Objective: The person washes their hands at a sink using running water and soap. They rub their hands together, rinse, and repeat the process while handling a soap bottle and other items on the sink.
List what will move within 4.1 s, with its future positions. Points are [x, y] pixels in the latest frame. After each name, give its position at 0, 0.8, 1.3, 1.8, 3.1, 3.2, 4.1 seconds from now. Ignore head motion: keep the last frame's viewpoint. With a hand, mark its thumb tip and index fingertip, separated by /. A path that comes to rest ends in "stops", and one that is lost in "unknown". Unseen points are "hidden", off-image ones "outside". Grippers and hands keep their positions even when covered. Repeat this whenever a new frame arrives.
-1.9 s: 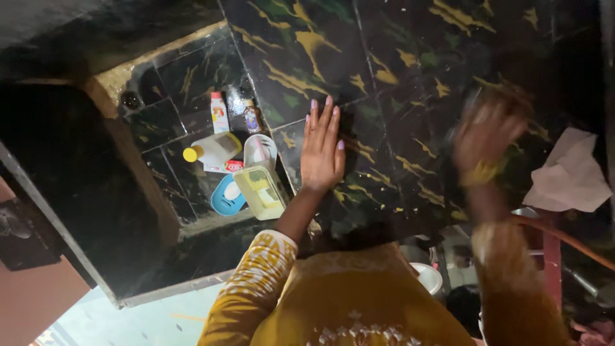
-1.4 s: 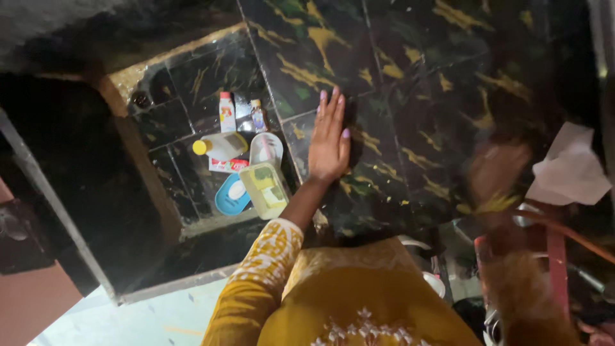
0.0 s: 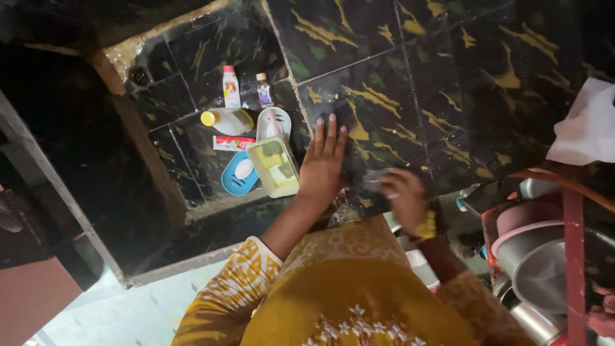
steel wool scrubber: [377, 180] [378, 105] [419, 143] [427, 153] [422, 140] [420, 134] [415, 173]
left hand: [347, 182]/[343, 125] [345, 186]/[339, 127] [345, 187]/[340, 123] [346, 188]/[340, 122] [352, 172]/[345, 125] [352, 156]/[358, 124] [389, 210]/[381, 157]
right hand: [387, 187]/[382, 182] [394, 120]/[386, 116] [417, 154]/[421, 152] [434, 159]/[428, 159] [429, 155]/[426, 154] [426, 147]/[424, 145] [425, 172]/[417, 173]

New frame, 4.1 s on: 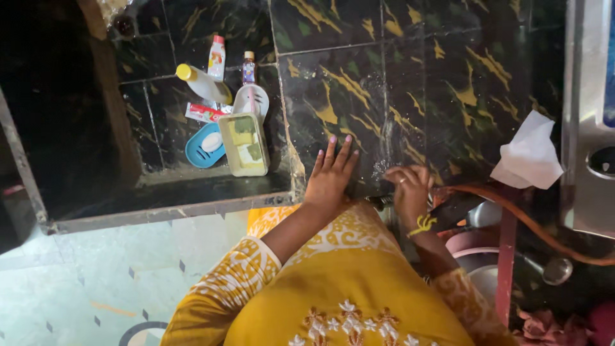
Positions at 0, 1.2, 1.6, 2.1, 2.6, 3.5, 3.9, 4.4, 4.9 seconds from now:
steel wool scrubber: [383, 173] hidden [444, 89] [458, 79] [445, 112] outside outside outside outside
left hand: [356, 203]/[355, 151] [327, 151]/[325, 127] [290, 149]/[286, 126] [287, 146]/[281, 125] [285, 132]/[280, 110] [338, 76]/[323, 36] [343, 83]/[329, 41] [350, 82]/[322, 40] [342, 82]/[316, 41]
right hand: [392, 173]/[385, 173] [313, 184]/[323, 160] [430, 107]/[432, 105] [435, 98]/[437, 87] [465, 115]/[463, 102] [320, 54]/[319, 15] outside outside outside

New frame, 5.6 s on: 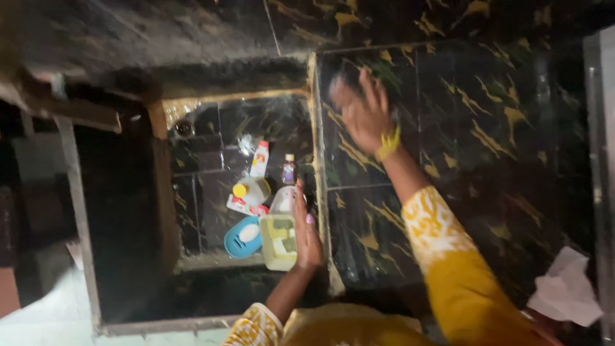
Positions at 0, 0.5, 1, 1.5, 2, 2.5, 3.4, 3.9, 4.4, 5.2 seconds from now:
steel wool scrubber: [342, 88] [425, 241] [484, 236] [369, 240] [277, 253] [235, 253] stops
pale green rectangular soap tub: [280, 241] [280, 241] [280, 241] [280, 241] [280, 241] [280, 241] [298, 228] [320, 266] [318, 268] [265, 189]
bottle with yellow cap: [252, 190] [252, 190] [252, 190] [252, 190] [252, 190] [247, 199] [161, 194] stops
blue soap dish with white soap: [244, 236] [244, 236] [244, 236] [244, 236] [244, 236] [244, 236] [244, 236] [254, 218] [256, 212] [180, 240]
white soap dish with toothbrush: [285, 201] [285, 201] [285, 201] [285, 201] [285, 201] [285, 201] [285, 201] [285, 201] [285, 201] [207, 252]
left hand: [310, 212]/[297, 183] [323, 245]/[315, 219] [315, 262]/[310, 237] [251, 248]/[251, 239] [222, 222]/[222, 218] [242, 199]/[251, 186] [198, 215]/[186, 214] [236, 220]/[238, 217] [287, 213]/[277, 206] [209, 234]/[204, 227]
right hand: [347, 122]/[336, 103] [422, 249]/[422, 237] [469, 229]/[472, 211] [369, 233]/[370, 224] [287, 234]/[293, 226] [265, 159]/[273, 153] [320, 227]/[326, 215] [342, 269]/[351, 254] [339, 274]/[344, 258] [289, 193]/[293, 180]

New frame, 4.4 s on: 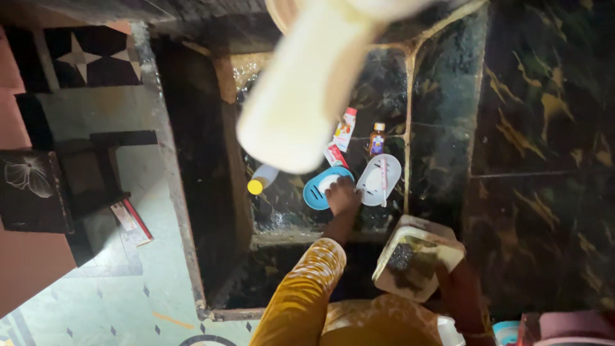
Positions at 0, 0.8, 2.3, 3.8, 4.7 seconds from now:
pale green rectangular soap tub: [417, 259] [358, 171] [359, 211] stops
blue soap dish with white soap: [326, 188] [254, 220] [248, 210] stops
white soap dish with toothbrush: [379, 179] [296, 238] [299, 230] stops
left hand: [359, 191]/[347, 183] [284, 214]/[277, 206] [261, 100]/[281, 91] [533, 267]/[550, 240] [264, 88]/[279, 80]
right hand: [439, 266]/[442, 249] [376, 174]/[377, 158] [336, 88]/[311, 81] [579, 253]/[608, 237] [335, 83]/[321, 84]

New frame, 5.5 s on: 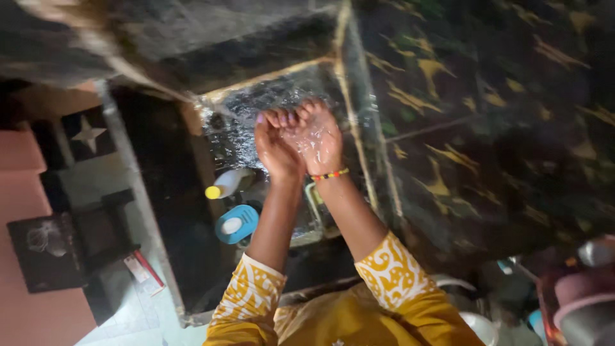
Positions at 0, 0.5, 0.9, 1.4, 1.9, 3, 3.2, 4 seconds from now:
left hand: [259, 117]/[273, 127] [439, 137]/[447, 148] [484, 155]/[482, 128] [422, 114]/[413, 87] [330, 93]/[315, 77] [229, 111]/[246, 114] [322, 93]/[336, 102] [446, 38]/[437, 6]
right hand: [324, 109]/[319, 113] [493, 156]/[490, 156] [530, 138]/[545, 123] [442, 99]/[449, 73] [341, 79]/[342, 50] [284, 93]/[281, 96] [375, 87]/[371, 94] outside

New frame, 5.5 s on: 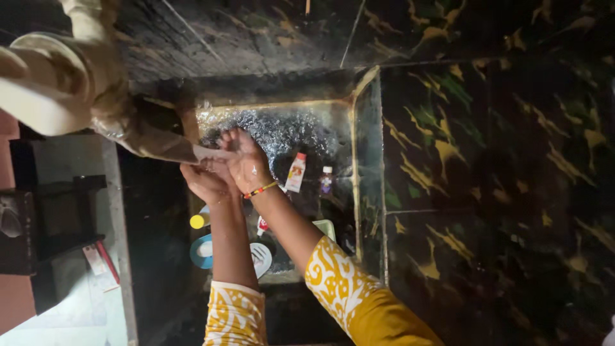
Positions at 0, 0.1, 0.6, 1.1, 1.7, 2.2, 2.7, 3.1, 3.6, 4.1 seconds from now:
left hand: [185, 155]/[196, 142] [188, 156]/[201, 156] [383, 197]/[386, 213] [447, 213]/[444, 184] [400, 159]/[383, 132] [381, 154]/[365, 128] [247, 151]/[256, 146] [163, 150]/[172, 151] [271, 172]/[284, 183] [464, 219]/[463, 207]
right hand: [240, 130]/[236, 137] [244, 136]/[241, 142] [436, 203]/[431, 205] [518, 228]/[531, 214] [528, 146]/[542, 123] [378, 118]/[378, 90] [298, 154]/[293, 141] [222, 129]/[219, 128] [332, 161]/[330, 164] [480, 224]/[467, 215]

